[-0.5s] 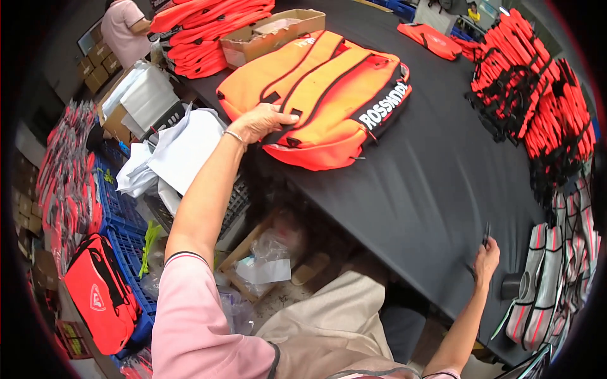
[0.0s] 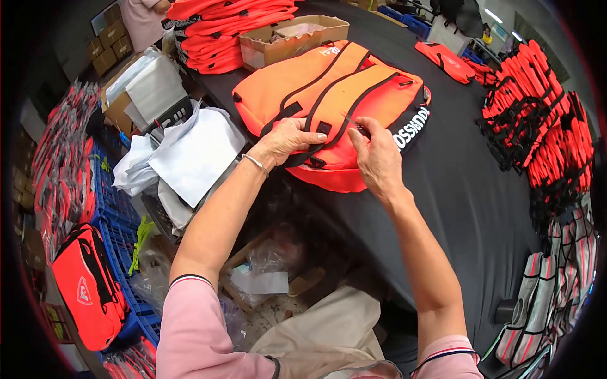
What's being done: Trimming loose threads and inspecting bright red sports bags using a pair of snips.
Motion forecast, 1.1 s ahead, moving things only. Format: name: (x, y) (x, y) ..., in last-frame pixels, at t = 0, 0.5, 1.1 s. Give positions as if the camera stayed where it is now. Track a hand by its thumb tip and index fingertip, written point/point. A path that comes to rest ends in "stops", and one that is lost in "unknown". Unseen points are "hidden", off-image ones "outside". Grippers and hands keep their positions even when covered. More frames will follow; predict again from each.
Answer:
small metal thread snips: (360, 130) (340, 129) (344, 134)
left hand: (326, 136)/(326, 130) (327, 139)/(327, 134) (318, 132)/(312, 119)
right hand: (358, 133)/(364, 122) (342, 135)/(350, 130) (355, 143)/(363, 139)

